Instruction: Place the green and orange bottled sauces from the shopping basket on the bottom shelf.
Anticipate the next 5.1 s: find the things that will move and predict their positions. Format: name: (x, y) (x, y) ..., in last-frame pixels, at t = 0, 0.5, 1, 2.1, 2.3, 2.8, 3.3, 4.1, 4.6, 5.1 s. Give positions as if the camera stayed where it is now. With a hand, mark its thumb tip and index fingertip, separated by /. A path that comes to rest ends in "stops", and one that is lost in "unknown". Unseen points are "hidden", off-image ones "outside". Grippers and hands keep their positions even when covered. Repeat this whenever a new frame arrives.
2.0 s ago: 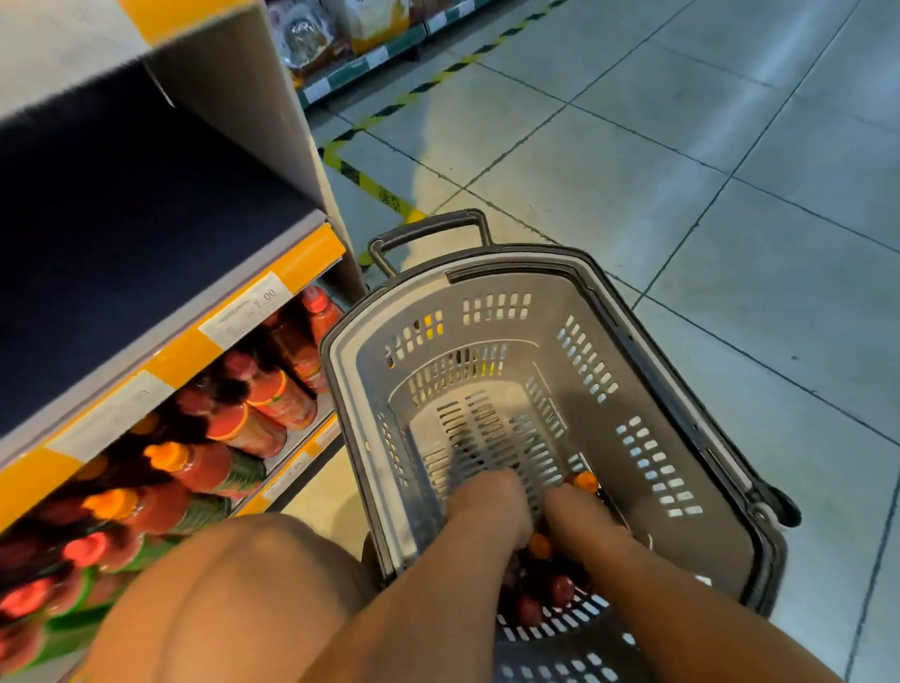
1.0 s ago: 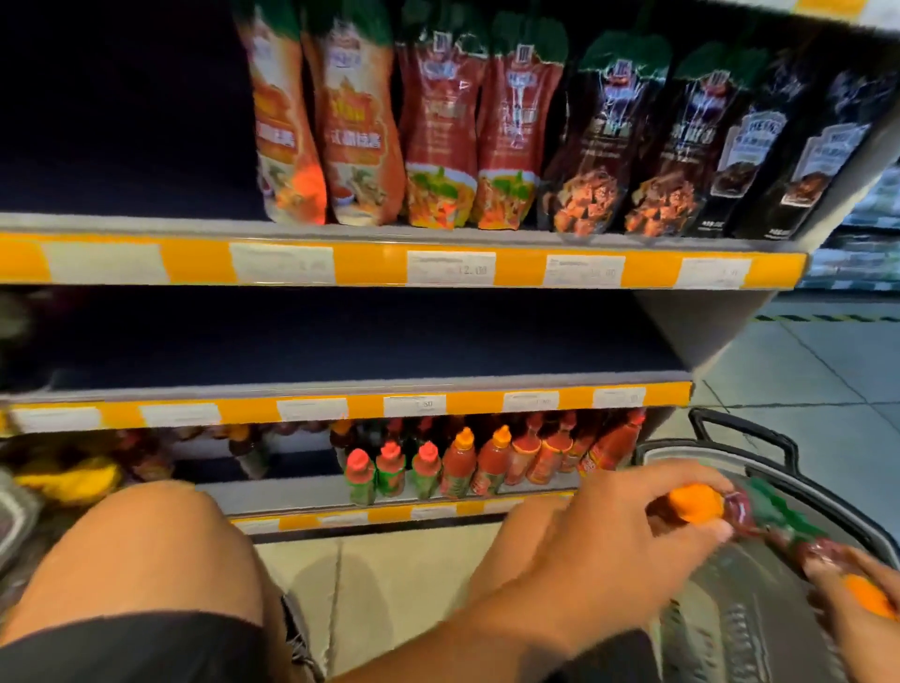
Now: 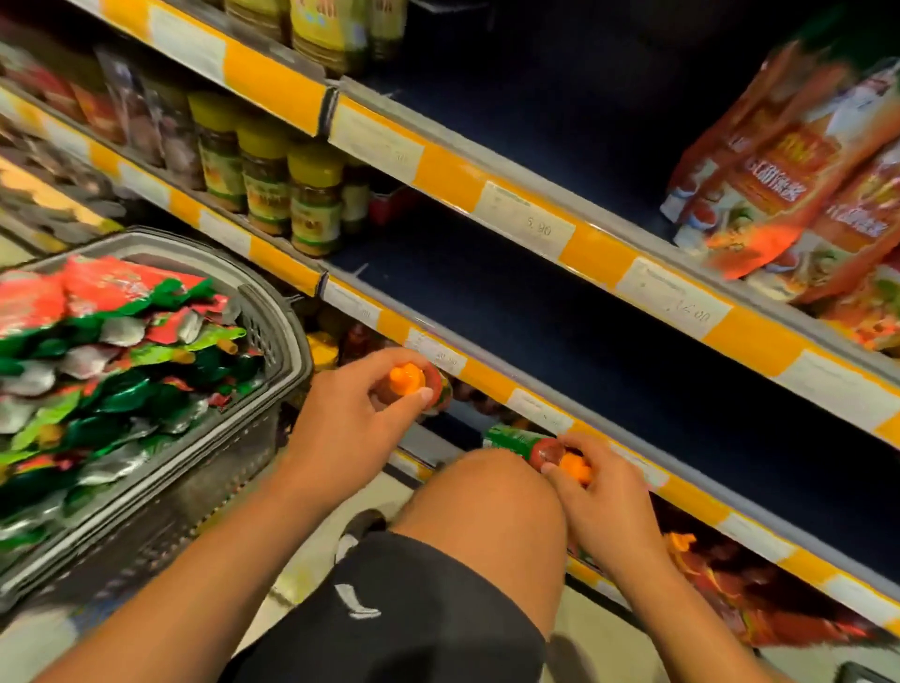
green-label sauce bottle with orange cap: (422, 386) (416, 419) (446, 413) (466, 402) (463, 414) stops
green-label sauce bottle with orange cap: (537, 452) (482, 444) (482, 439) (484, 426) stops
left hand: (428, 392)/(428, 369) (423, 424)/(422, 413) (447, 412)/(438, 416) (444, 406)/(444, 409) (442, 426)/(439, 423) (450, 438)/(452, 442) (784, 515)/(780, 517) outside outside outside
right hand: (544, 464)/(551, 440) (489, 458)/(495, 426) (488, 438)/(497, 444) (494, 425)/(502, 437) (494, 439)/(507, 432) (547, 506)/(546, 503) (770, 616)/(784, 568) outside outside outside

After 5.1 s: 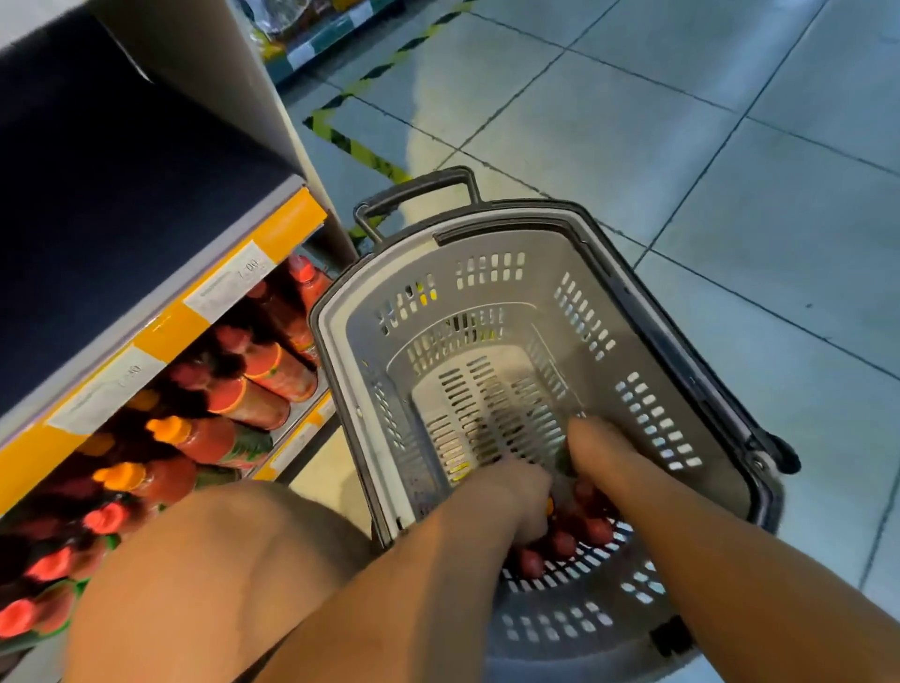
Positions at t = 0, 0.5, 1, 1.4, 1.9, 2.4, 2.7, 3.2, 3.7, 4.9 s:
green-label sauce bottle with orange cap: (568, 458) hidden hidden hidden (340, 395) outside outside outside outside outside
green-label sauce bottle with orange cap: (548, 507) (495, 483) (418, 448) (324, 406) outside outside outside outside outside outside
left hand: (534, 520)/(538, 505) (535, 530)/(545, 501) (520, 453)/(527, 440) (323, 416)/(316, 397) outside unknown

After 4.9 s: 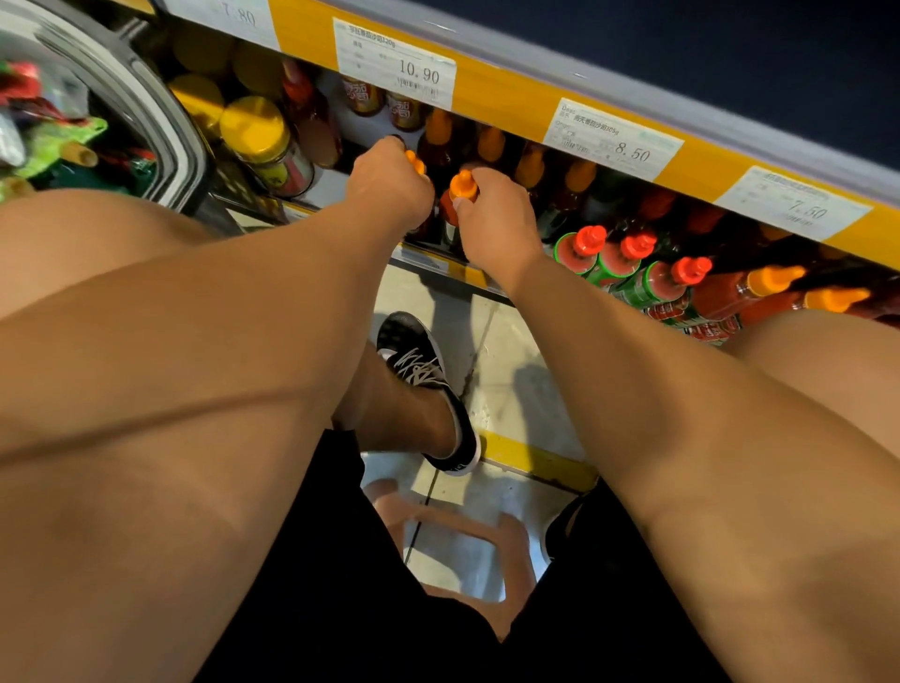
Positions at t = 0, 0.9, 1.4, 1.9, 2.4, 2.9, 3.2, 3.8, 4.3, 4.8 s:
green-label sauce bottle with orange cap: (567, 200) (567, 200) (568, 194) (585, 189) (531, 219) (498, 219) stops
green-label sauce bottle with red cap: (577, 251) (577, 251) (579, 257) (594, 258) (493, 279) (465, 269) (489, 262) (574, 236) (594, 210) (601, 220)
left hand: (420, 177)/(404, 171) (520, 251)/(516, 251) (557, 271)/(564, 241) (584, 262)/(580, 243) (501, 289)/(487, 283) (467, 271)/(453, 266) (492, 258)/(477, 259) (586, 235)/(564, 224) (588, 218)/(574, 231) (595, 235)/(562, 254)
right hand: (464, 194)/(458, 202) (586, 200)/(592, 232) (573, 218)/(583, 225) (599, 211)/(603, 226) (538, 199)/(555, 207) (499, 215)/(511, 219) (515, 223)/(530, 212) (722, 318)/(739, 229) outside outside

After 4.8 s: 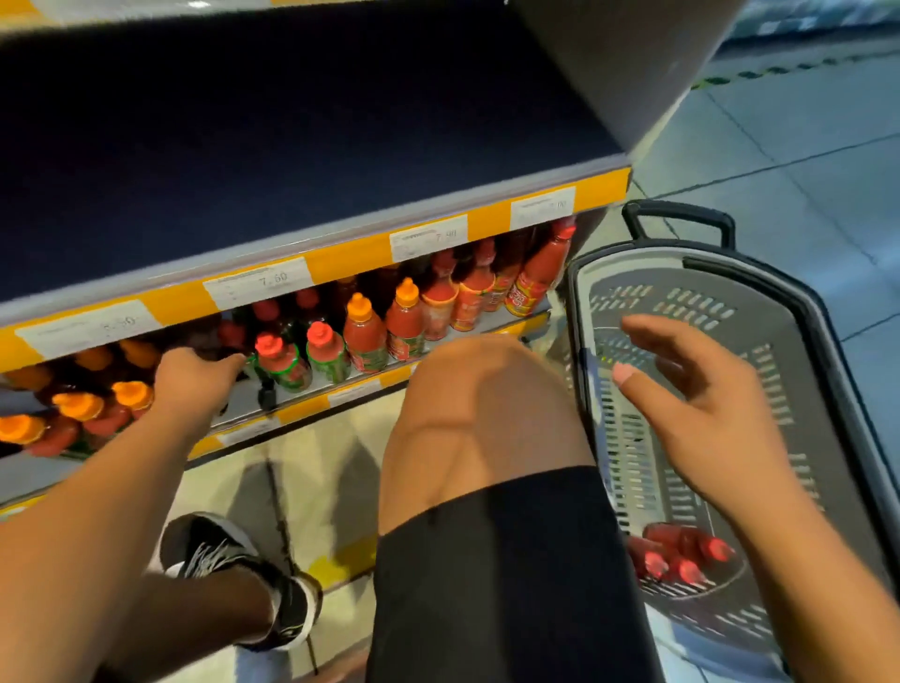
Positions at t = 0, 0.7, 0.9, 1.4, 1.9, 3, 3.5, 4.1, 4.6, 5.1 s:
green-label sauce bottle with red cap: (236, 345) hidden hidden hidden hidden hidden hidden outside hidden hidden
red-label sauce bottle with red cap: hidden (587, 540) (587, 540) (587, 540) (595, 544) (721, 443) (712, 230) outside outside outside
red-label sauce bottle with red cap: hidden (618, 566) (618, 566) (618, 566) (619, 557) (647, 495) (723, 373) (166, 303) outside outside
left hand: (240, 357)/(221, 390) (651, 324)/(657, 303) (768, 430)/(765, 409) (679, 523)/(669, 509) (608, 549)/(603, 546) (703, 463)/(709, 457) (708, 226)/(732, 163) unknown
right hand: (618, 372)/(622, 323) (736, 469)/(766, 426) (770, 501)/(795, 454) (675, 557)/(666, 539) (627, 576)/(613, 557) (646, 498)/(659, 496) (776, 353)/(760, 359) (199, 204)/(213, 229) outside outside

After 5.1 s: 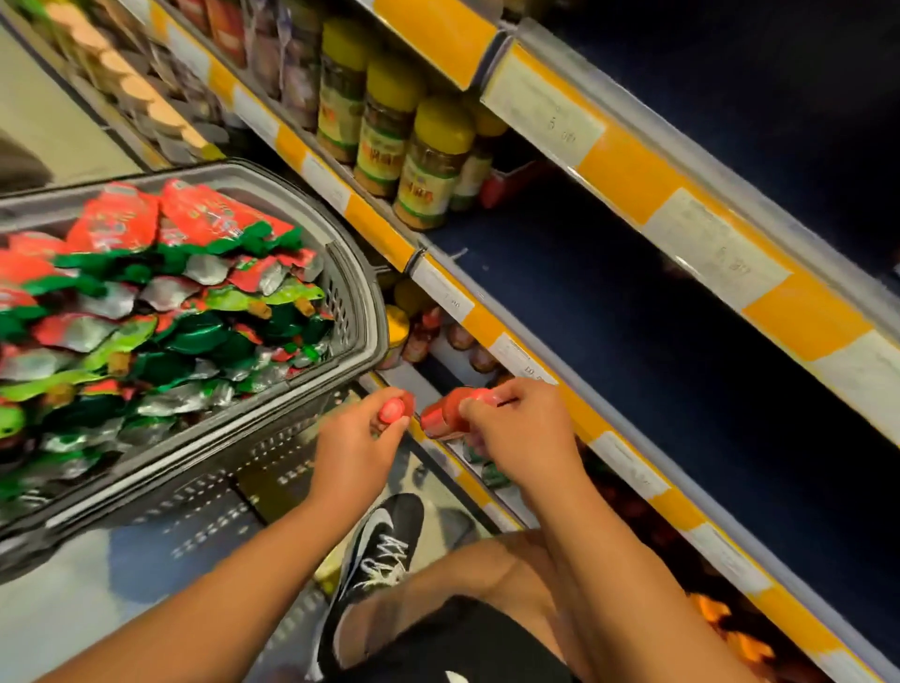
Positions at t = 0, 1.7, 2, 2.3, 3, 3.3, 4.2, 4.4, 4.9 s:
red-label sauce bottle with red cap: (395, 411) (458, 347) (454, 355) stops
red-label sauce bottle with red cap: (456, 410) hidden (475, 374) stops
left hand: (407, 420)/(407, 396) (440, 362)/(448, 345) (443, 366)/(447, 345) (445, 385)/(444, 364) (497, 436)/(505, 395) (671, 488)/(717, 429) outside outside outside

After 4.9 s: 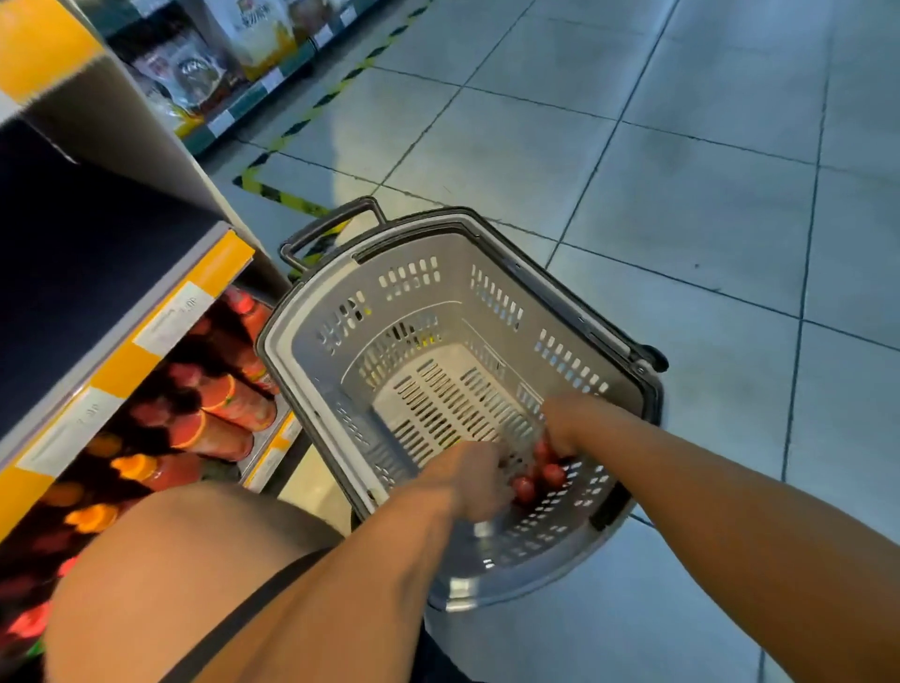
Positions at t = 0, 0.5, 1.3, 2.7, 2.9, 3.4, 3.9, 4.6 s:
red-label sauce bottle with red cap: (546, 449) (536, 448) (534, 435) (272, 443) outside hidden hidden outside
left hand: (508, 487)/(505, 470) (521, 496)/(522, 485) (516, 494)/(522, 491) (95, 495)/(67, 432) outside unknown
right hand: (555, 454)/(561, 445) (542, 450)/(541, 465) (534, 447)/(542, 450) (345, 379)/(349, 346) (81, 490)/(89, 444) unknown

